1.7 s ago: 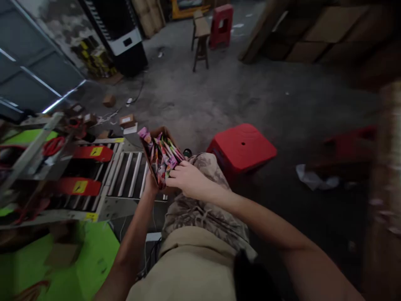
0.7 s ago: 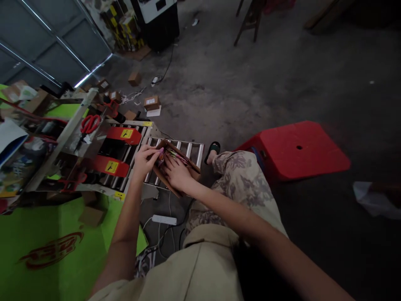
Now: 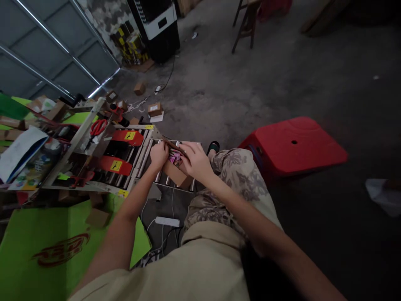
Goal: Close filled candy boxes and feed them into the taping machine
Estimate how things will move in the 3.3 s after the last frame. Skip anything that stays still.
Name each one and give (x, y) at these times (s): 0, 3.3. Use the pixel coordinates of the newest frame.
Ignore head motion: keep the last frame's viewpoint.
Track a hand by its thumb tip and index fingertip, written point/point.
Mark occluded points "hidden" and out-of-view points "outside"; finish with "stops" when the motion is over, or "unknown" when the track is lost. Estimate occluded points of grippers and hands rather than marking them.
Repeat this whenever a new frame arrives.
left hand: (164, 144)/(166, 147) (230, 153)/(225, 148)

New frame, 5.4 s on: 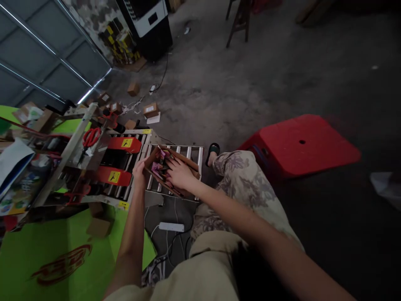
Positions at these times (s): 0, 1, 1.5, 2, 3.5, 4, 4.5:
cardboard candy box: (172, 171) (181, 175) (174, 173) (178, 175) hidden hidden (151, 168)
right hand: (166, 177)/(168, 171) (185, 169)/(183, 153) (179, 192)/(176, 177) (189, 188)/(184, 168) unknown

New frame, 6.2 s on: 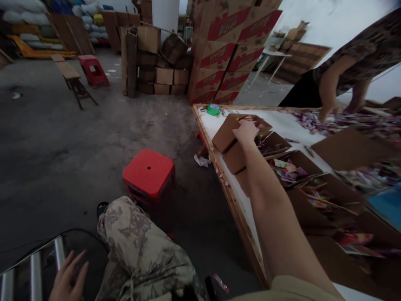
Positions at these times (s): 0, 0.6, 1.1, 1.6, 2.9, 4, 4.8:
cardboard candy box: (239, 132) (103, 184) outside outside outside hidden hidden
cardboard candy box: (262, 151) (262, 151) (262, 151) (262, 151) (262, 151) (262, 151) (242, 144)
left hand: (89, 265)/(86, 255) (77, 230)/(116, 215) unknown
right hand: (234, 130)/(237, 126) (125, 210)/(126, 209) outside outside outside (194, 178)/(194, 169) (251, 140)/(253, 137)

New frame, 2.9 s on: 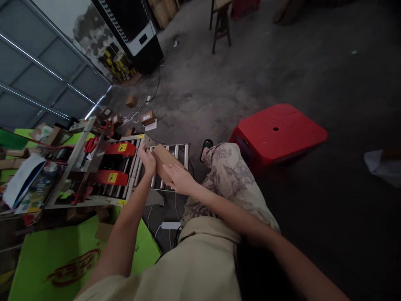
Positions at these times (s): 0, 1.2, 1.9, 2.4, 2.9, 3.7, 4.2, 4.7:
cardboard candy box: hidden hidden hidden (217, 151) (156, 164) (168, 164) (171, 164) (172, 168)
right hand: (168, 184)/(163, 167) outside unknown

